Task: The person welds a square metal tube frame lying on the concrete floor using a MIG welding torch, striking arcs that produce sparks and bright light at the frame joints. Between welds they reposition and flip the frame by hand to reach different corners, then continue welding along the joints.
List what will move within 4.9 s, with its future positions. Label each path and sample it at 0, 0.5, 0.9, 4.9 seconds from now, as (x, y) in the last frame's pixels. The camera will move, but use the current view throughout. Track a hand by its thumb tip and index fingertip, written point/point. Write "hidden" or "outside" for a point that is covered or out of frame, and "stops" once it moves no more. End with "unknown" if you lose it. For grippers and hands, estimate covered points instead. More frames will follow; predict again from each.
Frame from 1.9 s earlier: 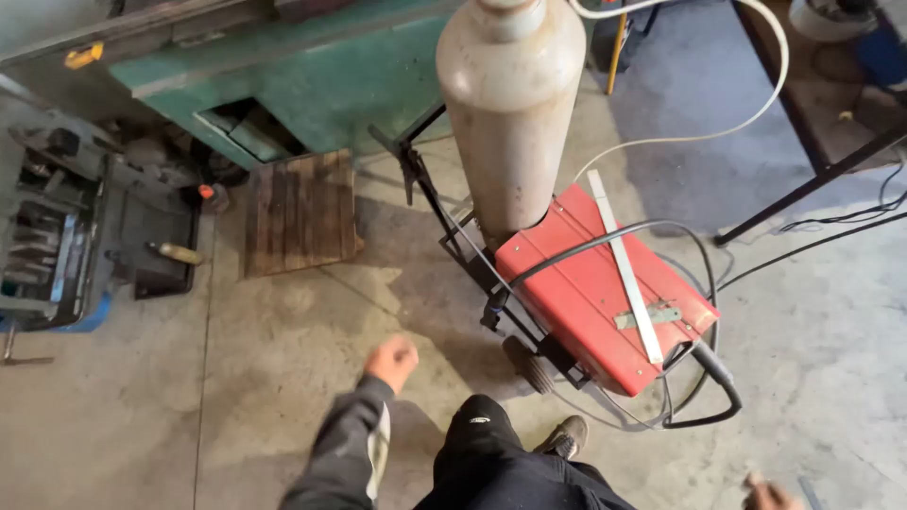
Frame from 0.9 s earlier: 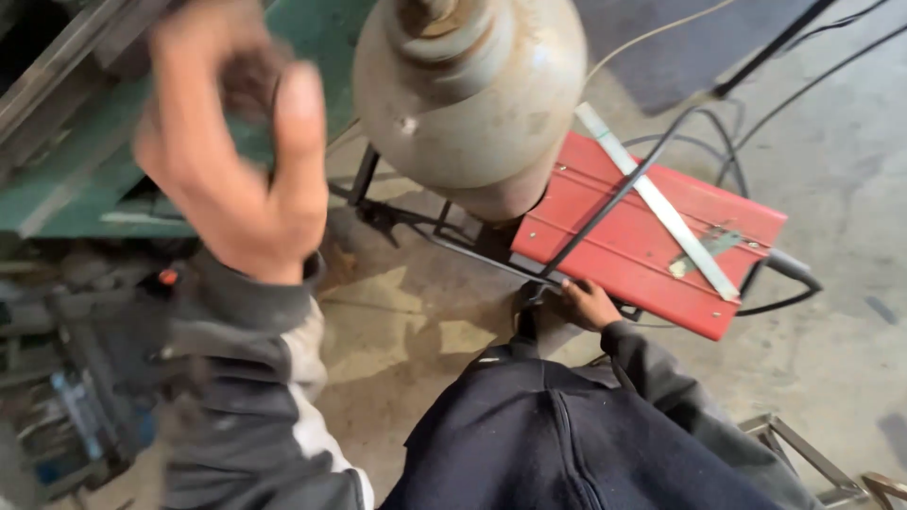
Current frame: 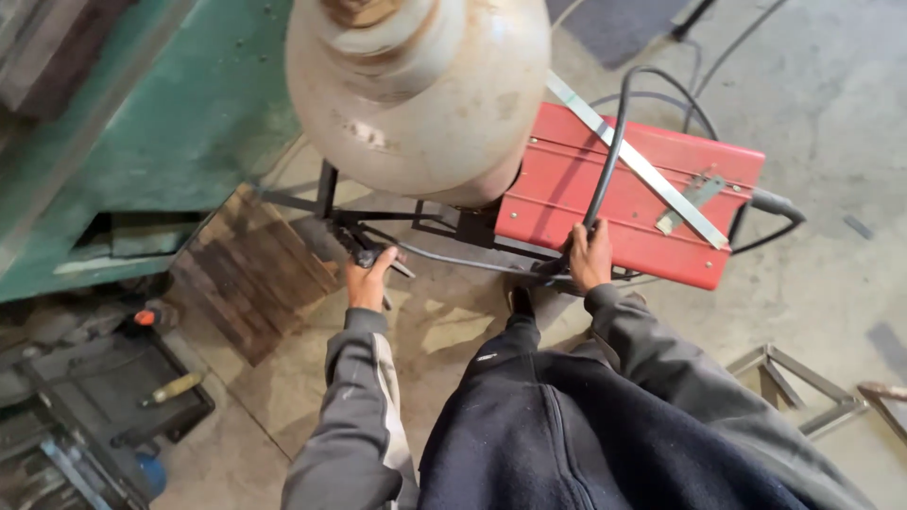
MIG welding torch with blue handle and hose: (556, 269) outside outside hidden
black ground clamp with cable: (368, 258) (414, 181) (503, 274) (578, 368)
left hand: (391, 252)/(394, 253) (441, 199)/(423, 213) (490, 283)/(473, 264) (575, 364)/(576, 345)
right hand: (575, 227)/(581, 230) (820, 135)/(810, 154) outside/(869, 293) unknown

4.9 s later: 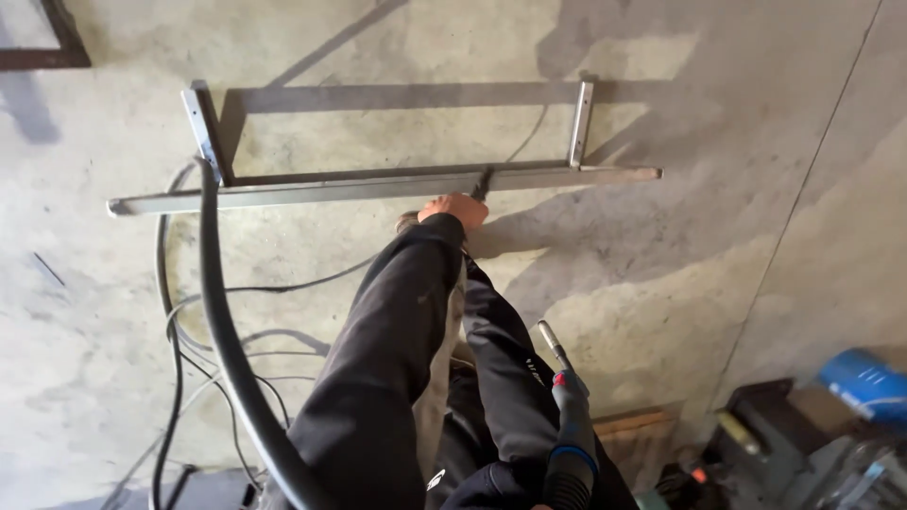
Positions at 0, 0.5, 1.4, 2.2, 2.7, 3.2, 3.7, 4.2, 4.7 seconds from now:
MIG welding torch with blue handle and hose: hidden hidden (391, 315) hidden hidden hidden outside outside outside
black ground clamp with cable: (482, 188) (480, 201) hidden (395, 165) stops
left hand: (478, 209)/(461, 206) (482, 211)/(474, 221) (218, 365)/(125, 369) outside outside outside (456, 480)/(446, 465) (321, 469)/(314, 463) outside

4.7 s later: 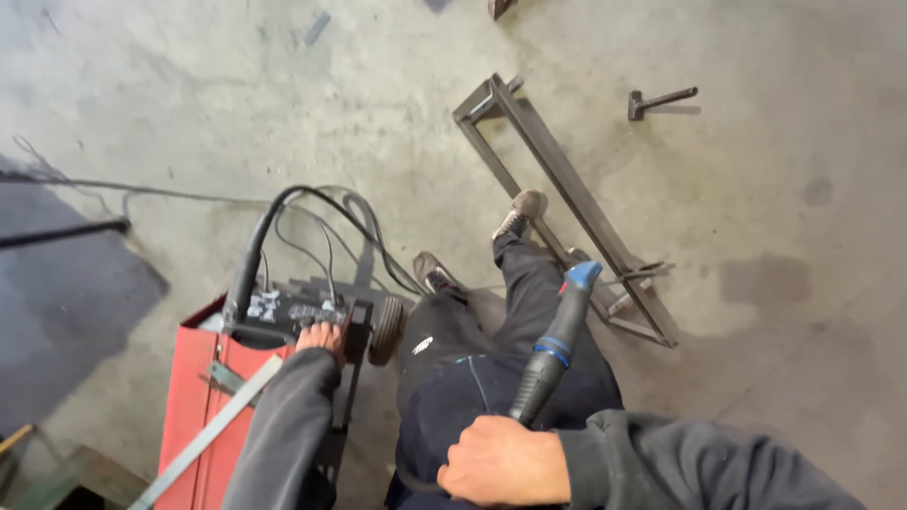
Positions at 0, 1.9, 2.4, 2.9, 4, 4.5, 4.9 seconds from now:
MIG welding torch with blue handle and hose: (570, 315) hidden hidden (439, 200) (400, 1) (450, 149) (465, 111)
square metal tube frame: (567, 210) (602, 196) (603, 185) (597, 146) (590, 138) (553, 83) (554, 81)
right hand: (468, 491)/(475, 479) (588, 196)/(601, 192) (588, 187)/(603, 182) (550, 97)/(564, 93) (549, 109)/(563, 97) (553, 101)/(563, 95) (555, 99)/(568, 92)

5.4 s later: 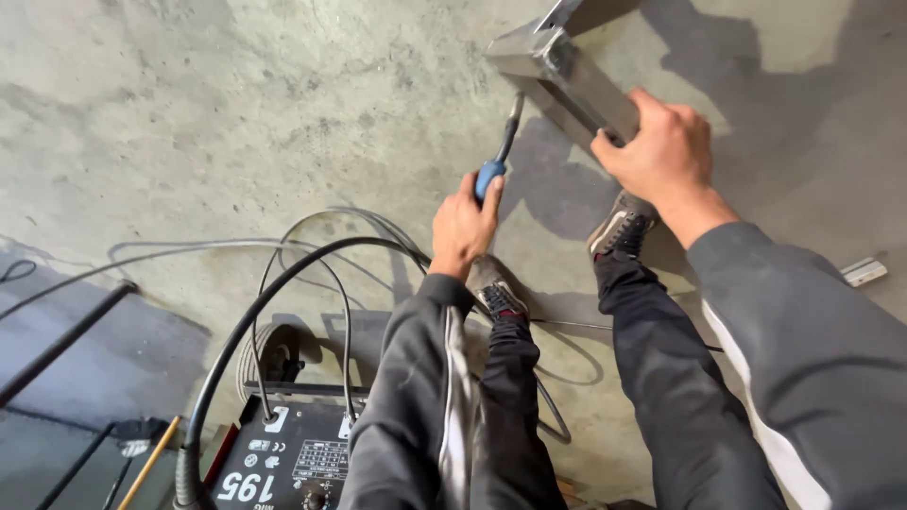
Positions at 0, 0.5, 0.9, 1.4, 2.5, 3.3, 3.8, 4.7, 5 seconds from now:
MIG welding torch with blue handle and hose: (488, 181) (480, 154) (483, 152) (475, 212) (490, 159) (492, 143) (493, 136) stops
square metal tube frame: (581, 96) (591, 104) (594, 112) (599, 108) (597, 107) (595, 109) (595, 113) stops
left hand: (497, 177)/(480, 173) (490, 156)/(474, 149) (492, 156)/(470, 142) (478, 210)/(490, 210) (500, 164)/(476, 147) (501, 142)/(481, 148) (501, 134)/(484, 148) stops
right hand: (600, 127)/(622, 109) (605, 132)/(630, 112) (606, 135)/(627, 130) stops

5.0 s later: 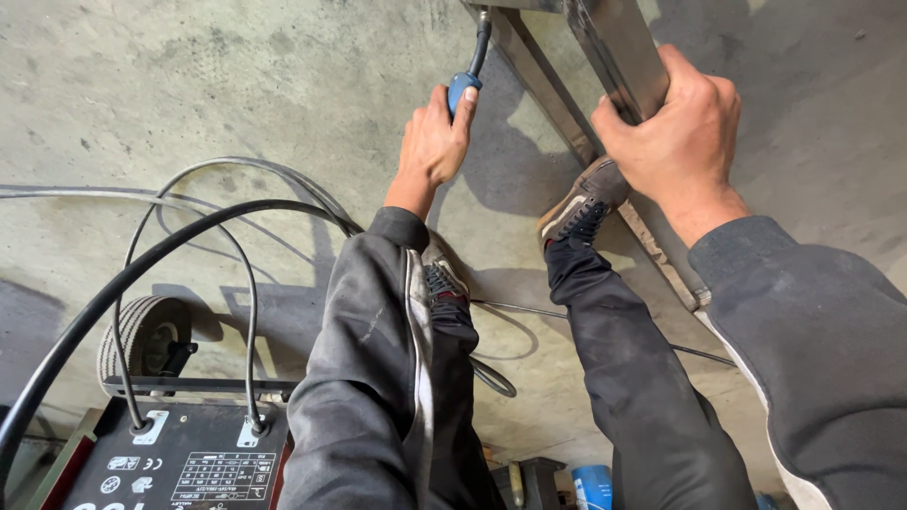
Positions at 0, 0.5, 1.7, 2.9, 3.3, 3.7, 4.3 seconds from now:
right hand: (611, 101)/(638, 99) (613, 98)/(640, 96) (605, 102)/(631, 92) stops

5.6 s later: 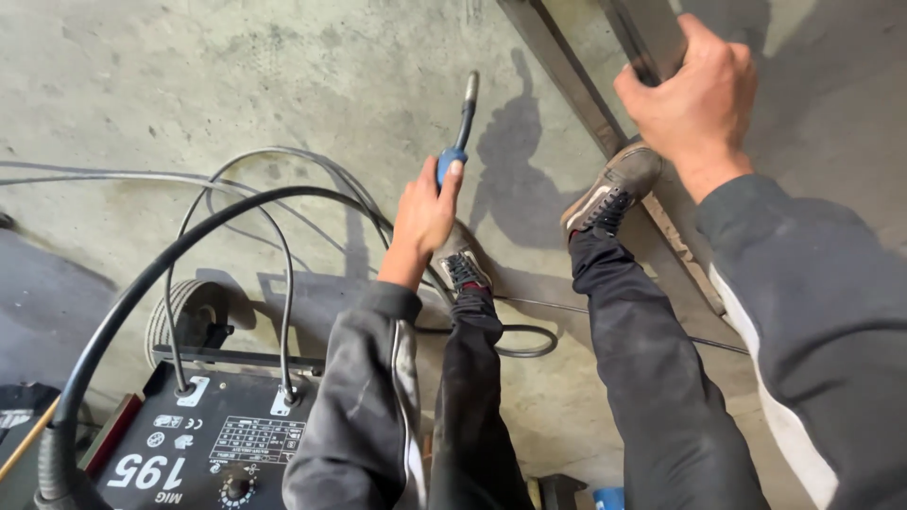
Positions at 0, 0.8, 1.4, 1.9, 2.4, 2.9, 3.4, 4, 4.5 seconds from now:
MIG welding torch with blue handle and hose: (451, 167) (446, 261) (446, 264) (450, 265) (442, 261) (441, 262) (446, 266) (434, 256) (423, 257)
square metal tube frame: (624, 78) (759, 183) (701, 145) (692, 156) (688, 149) (691, 149) (701, 160) (695, 162) (702, 150)
left hand: (459, 164)/(446, 173) (450, 258)/(452, 259) (452, 274)/(450, 250) (459, 275)/(453, 251) (452, 275)/(446, 250) (449, 273)/(446, 248) (456, 274)/(451, 252) (442, 259)/(443, 242) (432, 260)/(432, 249)
right hand: (636, 72)/(656, 60) (687, 108)/(742, 64) (728, 208)/(746, 186) (722, 216)/(732, 192) (717, 213)/(728, 190) (718, 214)/(729, 186) (657, 140)/(703, 106) (620, 101)/(654, 91) (621, 97)/(652, 91)

